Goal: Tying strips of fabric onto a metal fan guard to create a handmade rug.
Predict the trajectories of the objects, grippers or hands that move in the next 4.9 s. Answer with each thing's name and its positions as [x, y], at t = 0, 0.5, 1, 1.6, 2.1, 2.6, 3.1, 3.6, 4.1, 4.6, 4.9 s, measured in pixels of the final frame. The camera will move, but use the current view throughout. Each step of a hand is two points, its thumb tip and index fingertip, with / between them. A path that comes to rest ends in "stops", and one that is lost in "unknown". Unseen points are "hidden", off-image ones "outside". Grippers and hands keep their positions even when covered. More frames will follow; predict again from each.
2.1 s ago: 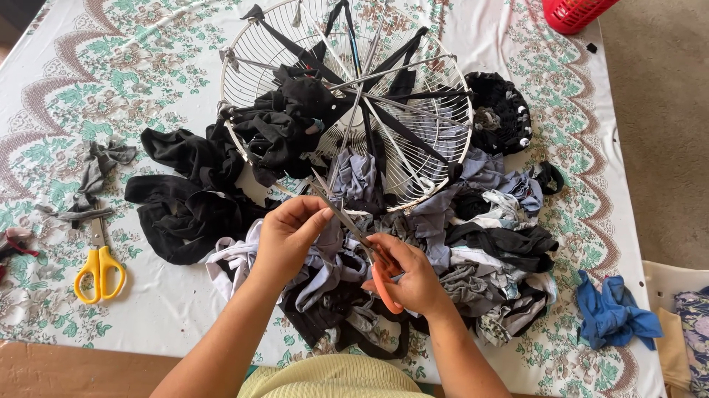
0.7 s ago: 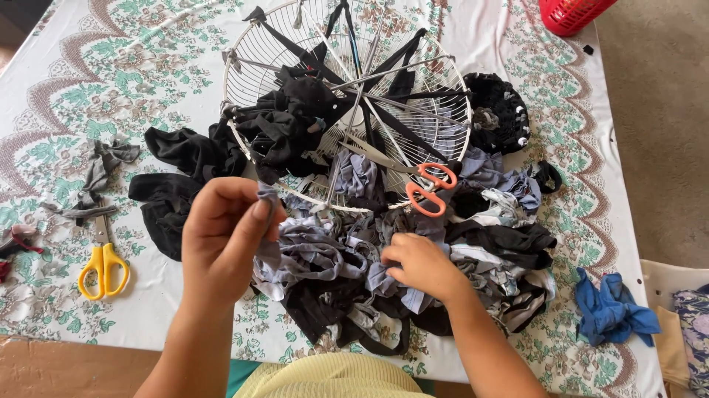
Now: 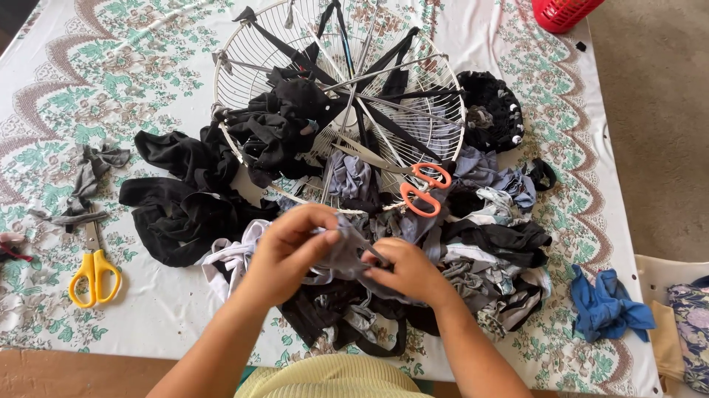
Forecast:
lavender-grey fabric strip: [349, 249] [360, 244] [403, 267] [414, 225] [412, 215] [406, 217] [395, 235] [358, 215] [392, 264] [406, 264] [411, 253]
bunched lavender fabric strip: [474, 168] [474, 168] [474, 168] [474, 168] [488, 156] [471, 158] [479, 204] [408, 275] [408, 299] stops
left hand: [336, 236]/[341, 232] [344, 254]/[344, 250] [389, 285]/[386, 281] [398, 233]/[398, 229] [388, 210]/[393, 206] [379, 205]/[383, 204] [375, 229]/[377, 225] [342, 203]/[342, 194] [396, 263]/[396, 255] [401, 272]/[406, 269] [406, 259]/[407, 249]
right hand: [367, 272]/[365, 262] [371, 276]/[376, 232] [404, 271]/[403, 257] [455, 196]/[449, 183] [433, 134]/[456, 115] [450, 168]/[470, 144] [495, 229]/[483, 208] [414, 294]/[404, 272] [409, 271]/[403, 252] [422, 257]/[415, 254] [417, 263]/[417, 252]

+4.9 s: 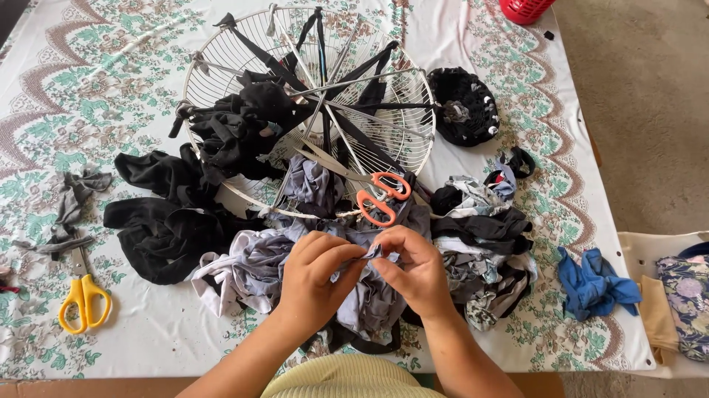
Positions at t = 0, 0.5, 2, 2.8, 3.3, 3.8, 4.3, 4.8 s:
lavender-grey fabric strip: [368, 255] [367, 257] [320, 249] [265, 233] [339, 246] [350, 253] [357, 252] [361, 253]
bunched lavender fabric strip: [369, 304] [369, 304] [360, 288] [367, 267] [367, 281] [370, 282] [364, 287] [361, 297]
left hand: [363, 263]/[361, 252] [364, 266]/[360, 260] [304, 239]/[315, 235] [247, 238]/[257, 229] [330, 243]/[337, 237] [350, 250]/[368, 235] [358, 259]/[358, 260] [362, 265]/[360, 261]
right hand: [375, 265]/[375, 254] [385, 258]/[377, 250] [359, 283]/[354, 260] [392, 239]/[388, 229] [400, 255]/[403, 251] [419, 252]/[416, 247] [384, 246]/[380, 236] [371, 274]/[371, 266]

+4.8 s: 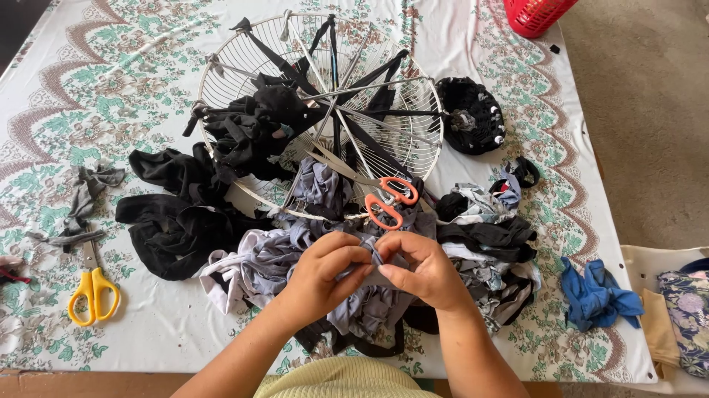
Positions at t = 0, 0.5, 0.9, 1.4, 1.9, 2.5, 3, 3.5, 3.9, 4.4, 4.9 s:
lavender-grey fabric strip: [369, 253] [353, 248] [369, 268] [363, 265] [321, 235] [324, 253] [363, 264] [364, 265] [362, 246] [367, 236] [364, 233]
bunched lavender fabric strip: [368, 296] [360, 290] [371, 295] [368, 298] [341, 290] [361, 281] [365, 300] [366, 300] [364, 290] stops
left hand: [370, 264]/[368, 261] [348, 241]/[364, 238] [383, 284]/[368, 278] [376, 271]/[372, 262] [326, 243]/[323, 239] [324, 270]/[325, 260] [383, 280]/[374, 266] [372, 276]/[368, 266] [361, 252]/[368, 253] [355, 241]/[360, 239] [360, 236]/[360, 230]
right hand: [378, 274]/[378, 266] [375, 283]/[375, 281] [387, 266]/[383, 261] [380, 263]/[372, 254] [338, 294]/[337, 293] [410, 224]/[403, 216] [391, 270]/[389, 233] [393, 264]/[388, 231] [376, 259]/[376, 249] [387, 237]/[390, 233] [370, 241]/[381, 238]

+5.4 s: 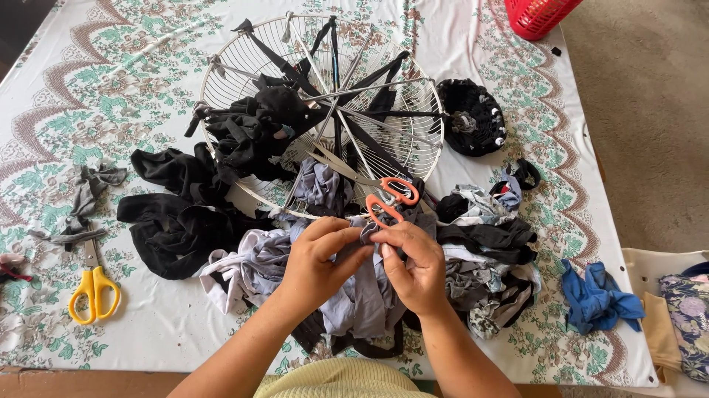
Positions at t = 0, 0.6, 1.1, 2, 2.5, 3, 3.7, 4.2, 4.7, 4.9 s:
lavender-grey fabric strip: [364, 235] [365, 248] [379, 248] [376, 246] [370, 240] [370, 242] [363, 235] [353, 234] [336, 222] [322, 215]
bunched lavender fabric strip: [363, 293] [365, 298] [368, 299] [365, 297] [362, 297] [362, 297] [359, 294] [359, 287] [349, 283] [342, 278]
left hand: [369, 246]/[365, 233] [377, 254]/[369, 246] [375, 257]/[377, 261] [372, 250]/[373, 246] [365, 238]/[363, 236] [368, 242]/[368, 240] [362, 242]/[361, 235] [350, 237]/[355, 233] [329, 224]/[336, 221] [320, 219]/[325, 214]
right hand: [382, 245]/[369, 239] [376, 241]/[379, 236] [387, 235]/[385, 234] [382, 251]/[383, 246] [366, 246]/[377, 238] [372, 244]/[376, 238] [382, 247]/[370, 231] [387, 225]/[382, 221] [386, 216]/[375, 181] [397, 222]/[388, 181]

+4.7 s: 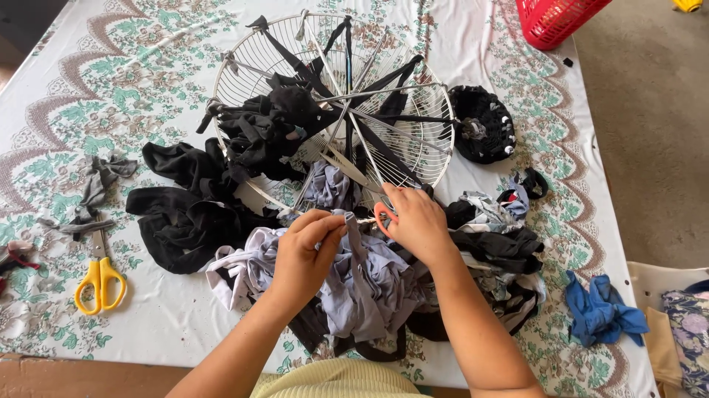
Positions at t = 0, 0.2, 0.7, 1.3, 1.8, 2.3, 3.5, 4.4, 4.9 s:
orange-handled scissors: [376, 192] [384, 190] [376, 242] [374, 242] [375, 243] [411, 197] stops
lavender-grey fabric strip: [349, 224] [335, 217] [335, 217] [338, 221] [340, 222] [343, 223] [373, 244] [374, 245] [369, 239]
left hand: [342, 226]/[349, 223] [333, 221]/[338, 216] [337, 218]/[339, 222] [339, 220]/[340, 222] [339, 226]/[337, 229] [344, 228]/[341, 226] [366, 242]/[368, 242] [372, 262]/[374, 226] [364, 250]/[370, 214]
right hand: [395, 221]/[386, 185] [406, 227]/[399, 186] [366, 281]/[376, 229] [360, 279]/[371, 233] [364, 274]/[373, 235] [414, 224]/[418, 183] [393, 237]/[380, 238] [390, 237]/[387, 232] [393, 264]/[393, 263]

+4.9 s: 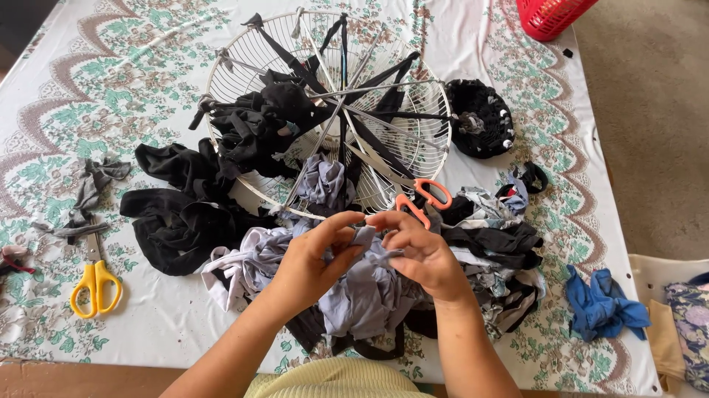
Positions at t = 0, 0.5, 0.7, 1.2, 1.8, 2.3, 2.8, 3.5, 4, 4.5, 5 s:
lavender-grey fabric strip: [363, 238] [369, 243] [369, 240] [367, 239] [373, 240] [370, 242] [367, 241] [352, 253] [357, 261] [363, 267] [371, 252]
left hand: [359, 249]/[364, 213] [363, 253]/[364, 247] [364, 247]/[366, 236] [363, 243]/[366, 235] [365, 261]/[367, 252] [363, 252]/[362, 244] [364, 260]/[363, 246] [347, 257]/[343, 247] [353, 272]/[354, 264] [356, 280]/[359, 275] [356, 271]/[360, 264]
right hand: [389, 262]/[389, 261] [380, 261]/[383, 256] [383, 258]/[386, 254] [386, 253]/[386, 251] [381, 249]/[377, 246] [384, 246]/[376, 241] [380, 245]/[370, 241] [353, 263]/[356, 258] [370, 268]/[361, 259] [375, 270]/[368, 265] [381, 264]/[374, 245]

